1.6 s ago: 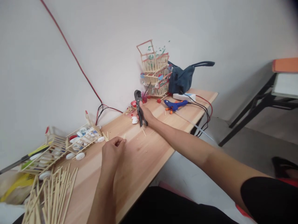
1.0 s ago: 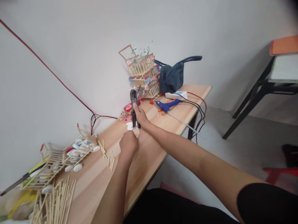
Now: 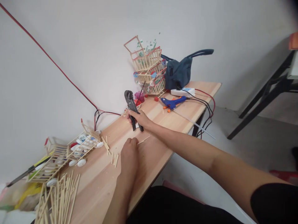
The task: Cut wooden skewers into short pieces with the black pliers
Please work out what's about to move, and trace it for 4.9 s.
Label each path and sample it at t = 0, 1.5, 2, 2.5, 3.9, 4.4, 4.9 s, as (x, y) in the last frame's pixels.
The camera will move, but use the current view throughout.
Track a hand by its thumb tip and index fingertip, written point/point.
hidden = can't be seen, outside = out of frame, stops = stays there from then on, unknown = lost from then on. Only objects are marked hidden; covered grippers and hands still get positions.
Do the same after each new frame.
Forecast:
black pliers: (132, 108) (134, 108) (121, 121) (122, 120) (123, 122) (119, 124) (123, 119)
short wooden skewer piece: hidden hidden (120, 138) (123, 139) (124, 137) (121, 140) (113, 138)
partly cut wooden skewer: (143, 140) hidden (115, 139) (120, 133) (121, 133) (118, 136) (111, 133)
right hand: (127, 109)/(128, 118) (128, 110)/(128, 117) (117, 132)/(121, 136) (118, 131)/(124, 133) (120, 133)/(126, 136) (118, 136)/(125, 138) (120, 126)/(123, 131)

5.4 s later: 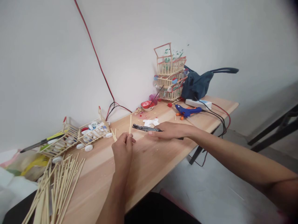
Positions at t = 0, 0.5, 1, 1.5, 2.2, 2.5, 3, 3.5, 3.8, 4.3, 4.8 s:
black pliers: (148, 129) (144, 131) (142, 132) (143, 133) (144, 133) (143, 133) (143, 133) (142, 135) (142, 136) (151, 124) (140, 110)
short wooden skewer piece: (129, 131) (132, 134) (133, 134) (134, 135) (134, 135) (134, 135) (134, 134) (128, 135) (124, 136) (118, 136) hidden
partly cut wooden skewer: (130, 124) (134, 126) (135, 127) (135, 129) (137, 128) (136, 128) (136, 127) (136, 128) (138, 130) (141, 133) (145, 136)
left hand: (131, 135)/(134, 141) (133, 137)/(136, 143) (132, 139)/(133, 143) (129, 144)/(132, 145) (130, 143)/(132, 144) (129, 142)/(132, 143) (129, 141)/(132, 142) (128, 142)/(131, 142) (129, 144)/(132, 144) (118, 141)/(119, 145) (113, 149)/(114, 156)
right hand: (149, 137)/(159, 138) (142, 138)/(155, 139) (142, 139)/(154, 140) (141, 140)/(155, 141) (142, 141)/(156, 142) (142, 139)/(154, 142) (143, 140)/(153, 143) (142, 141)/(154, 144) (140, 143)/(154, 145) (148, 127)/(158, 137) (136, 109)/(138, 118)

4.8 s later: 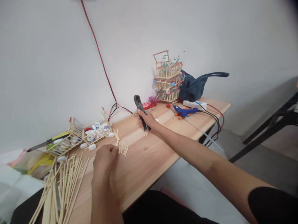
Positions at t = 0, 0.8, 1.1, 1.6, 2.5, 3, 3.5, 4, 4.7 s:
black pliers: (141, 110) (151, 105) (154, 104) (134, 118) (132, 121) (130, 124) stops
short wooden skewer piece: hidden hidden hidden (131, 131) (124, 132) (125, 134) (125, 134) (125, 136) (130, 137)
left hand: (116, 147)/(117, 154) (146, 133)/(146, 135) (146, 133)/(147, 135) (134, 134)/(131, 136) (130, 131)/(126, 132) (127, 132)/(125, 134) (127, 133)/(124, 133) (125, 135)/(124, 134) (135, 137)/(133, 139)
right hand: (138, 109)/(140, 118) (149, 103)/(146, 112) (150, 101)/(147, 110) (131, 124)/(137, 128) (127, 129)/(132, 133) (127, 133)/(131, 138) (126, 135)/(132, 138) (127, 137)/(131, 139) (128, 133)/(130, 133)

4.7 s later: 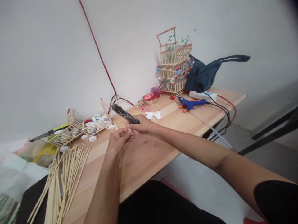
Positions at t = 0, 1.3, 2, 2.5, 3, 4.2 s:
black pliers: (127, 116) (132, 113) (136, 110) (141, 122) (138, 123) (140, 127)
short wooden skewer piece: (129, 130) (132, 127) (127, 124) (128, 125) (127, 127) (131, 130)
left hand: (134, 131)/(133, 132) (134, 127)/(137, 130) (131, 127)/(131, 130) (131, 128)/(132, 133) (129, 130)/(131, 135) (132, 133)/(134, 139)
right hand: (127, 126)/(129, 126) (130, 122)/(134, 124) (132, 117)/(138, 121) (136, 129)/(151, 131) (132, 130)/(148, 133) (134, 132)/(152, 134)

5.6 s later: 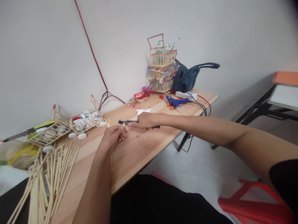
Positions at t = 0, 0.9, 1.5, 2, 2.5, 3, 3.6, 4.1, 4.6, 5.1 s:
black pliers: (133, 123) (131, 121) (125, 110) (128, 109) (123, 110) (128, 107) stops
short wooden skewer piece: (124, 126) (121, 123) (117, 122) (113, 122) (119, 122) (123, 118) stops
left hand: (126, 128)/(126, 132) (122, 126)/(123, 129) (115, 135)/(114, 141) (116, 124)/(116, 127) (122, 123)/(122, 128) (119, 130)/(118, 133) (114, 135)/(118, 131) (110, 133)/(114, 130) (107, 134)/(110, 130) (91, 125)/(88, 120)
right hand: (126, 127)/(144, 130) (129, 124)/(141, 128) (123, 106)/(127, 119) (122, 113)/(123, 118) (119, 120)/(122, 124) (122, 114)/(125, 118) stops

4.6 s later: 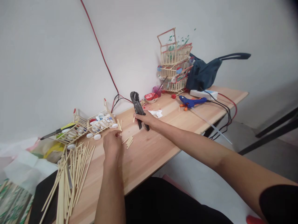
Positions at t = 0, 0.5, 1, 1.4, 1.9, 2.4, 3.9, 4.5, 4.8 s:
long wooden skewer: hidden hidden hidden (92, 153) (106, 132) (129, 128) (132, 126) stops
left hand: (119, 135)/(121, 132) (104, 128)/(101, 122) (94, 147)/(95, 147) (88, 152)/(90, 154) (107, 138)/(105, 135) (130, 126)/(130, 126) (135, 127)/(131, 125) stops

